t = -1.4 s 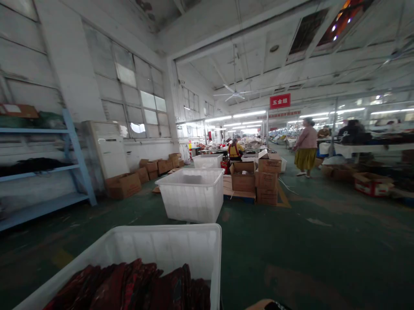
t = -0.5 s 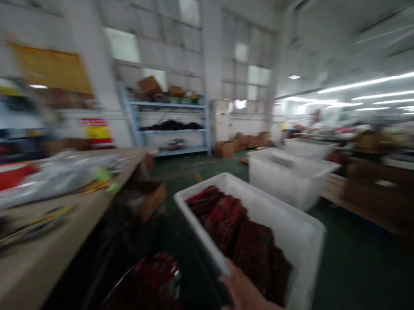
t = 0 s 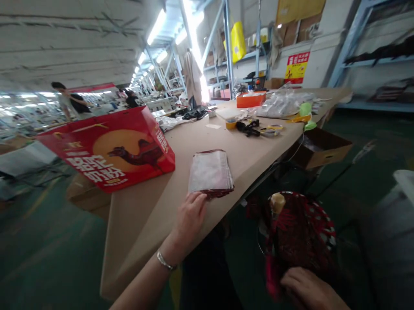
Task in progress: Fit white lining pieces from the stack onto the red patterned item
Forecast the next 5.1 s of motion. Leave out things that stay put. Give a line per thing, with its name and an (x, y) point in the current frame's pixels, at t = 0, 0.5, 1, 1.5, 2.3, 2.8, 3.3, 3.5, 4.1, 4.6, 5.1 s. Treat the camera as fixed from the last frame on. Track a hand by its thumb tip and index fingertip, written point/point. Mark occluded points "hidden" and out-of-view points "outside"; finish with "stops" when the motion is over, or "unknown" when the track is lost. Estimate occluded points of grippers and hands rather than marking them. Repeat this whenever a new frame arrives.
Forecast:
red patterned pouch with white lining: (210, 171) (210, 171) (206, 169) (204, 171) (203, 174) (205, 167) (197, 162) (202, 170) (238, 202) (264, 220) (263, 245)
left hand: (206, 203)/(209, 200) (196, 194)/(199, 193) (194, 193)/(193, 195) (196, 192)/(199, 189) (196, 187)/(195, 189) (183, 172)/(188, 172) (184, 173)/(184, 170) (192, 183)/(193, 186) (245, 228)/(234, 212) (245, 238)/(253, 232) (257, 235)/(251, 234)
right hand: (292, 291)/(281, 292) (223, 232)/(222, 238) (206, 192)/(208, 191) (208, 190)/(210, 192) (206, 186)/(206, 188) (214, 165)/(210, 164) unknown

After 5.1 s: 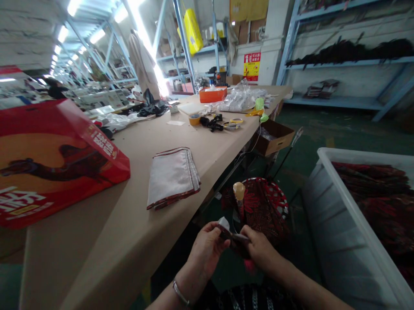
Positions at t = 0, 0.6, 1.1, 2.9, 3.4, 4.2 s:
red patterned pouch with white lining: (232, 235) (240, 185) (242, 200) hidden (232, 208) (232, 208)
red patterned pouch with white lining: (172, 177) (172, 177) (172, 177) (172, 177) (170, 178) (153, 173)
left hand: (226, 227)/(220, 227) (232, 179)/(231, 183) (231, 198)/(232, 195) (153, 208)/(156, 200) (148, 193)/(152, 198) (119, 187)/(124, 186)
right hand: (242, 239)/(239, 240) (246, 173)/(240, 176) (239, 200)/(237, 206) unknown

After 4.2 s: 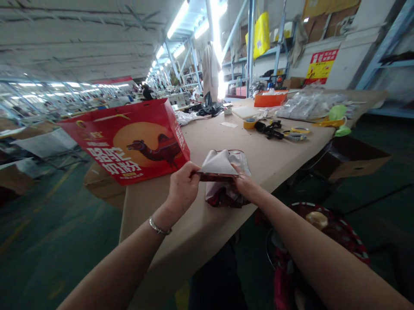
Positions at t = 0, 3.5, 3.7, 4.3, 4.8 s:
red patterned pouch with white lining: (219, 169) (332, 246) (333, 248) (341, 256) (341, 256)
left hand: (198, 176)/(202, 176) (218, 209)/(221, 200) (217, 206)/(220, 206) (221, 199)/(221, 206) (214, 201)/(218, 206)

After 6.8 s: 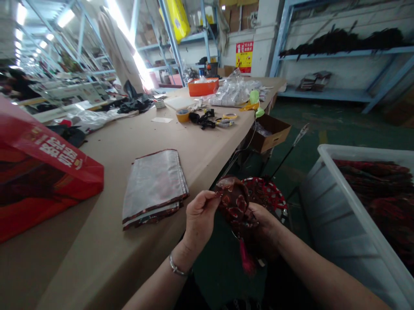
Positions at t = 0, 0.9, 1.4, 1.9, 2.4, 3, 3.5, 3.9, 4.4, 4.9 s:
red patterned pouch with white lining: (235, 205) (247, 158) (242, 190) (237, 222) stops
red patterned pouch with white lining: (154, 187) (154, 187) (154, 187) (151, 184) (142, 183) (143, 199) (147, 194) (155, 198) (170, 206) (216, 255)
left hand: (219, 198)/(217, 199) (205, 210)/(197, 206) (131, 220)/(136, 214) (129, 210)/(132, 213) (124, 212)/(131, 215) (128, 223)/(130, 230) (143, 224)/(143, 206) (143, 225)/(146, 209) (159, 225)/(153, 195) (192, 264)/(197, 254)
right hand: (240, 201)/(234, 204) (257, 172)/(248, 172) unknown

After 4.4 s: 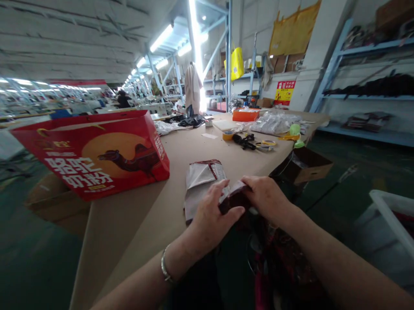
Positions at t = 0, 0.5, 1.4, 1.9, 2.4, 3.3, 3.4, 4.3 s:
red patterned pouch with white lining: (234, 196) (259, 253) (286, 209) (278, 232) (264, 227) hidden hidden (284, 245)
red patterned pouch with white lining: (199, 185) (199, 185) (199, 185) (199, 185) (199, 185) (199, 185) (199, 185) (210, 194)
left hand: (230, 206)/(227, 185) (237, 251)/(242, 245) (267, 199)/(266, 202) (260, 227)/(261, 228) (252, 224)/(250, 226) (210, 223)/(213, 219) (202, 222)/(205, 215) (200, 220)/(201, 220)
right hand: (244, 187)/(243, 192) (282, 265)/(272, 258) (289, 196)/(282, 200) unknown

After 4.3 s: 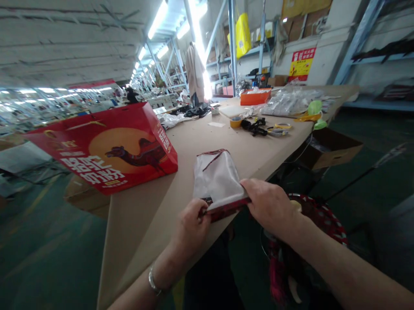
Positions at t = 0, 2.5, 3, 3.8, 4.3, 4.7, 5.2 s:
red patterned pouch with white lining: (219, 185) (276, 207) (319, 180) (298, 234) stops
red patterned pouch with white lining: hidden (214, 176) (214, 176) (214, 176) (214, 179) (214, 184) (210, 189)
left hand: (209, 212)/(209, 212) (274, 208)/(272, 203) (293, 206)/(281, 191) (197, 200)/(203, 198) (203, 202)/(211, 206) (203, 213)/(208, 215) (204, 215)/(208, 220)

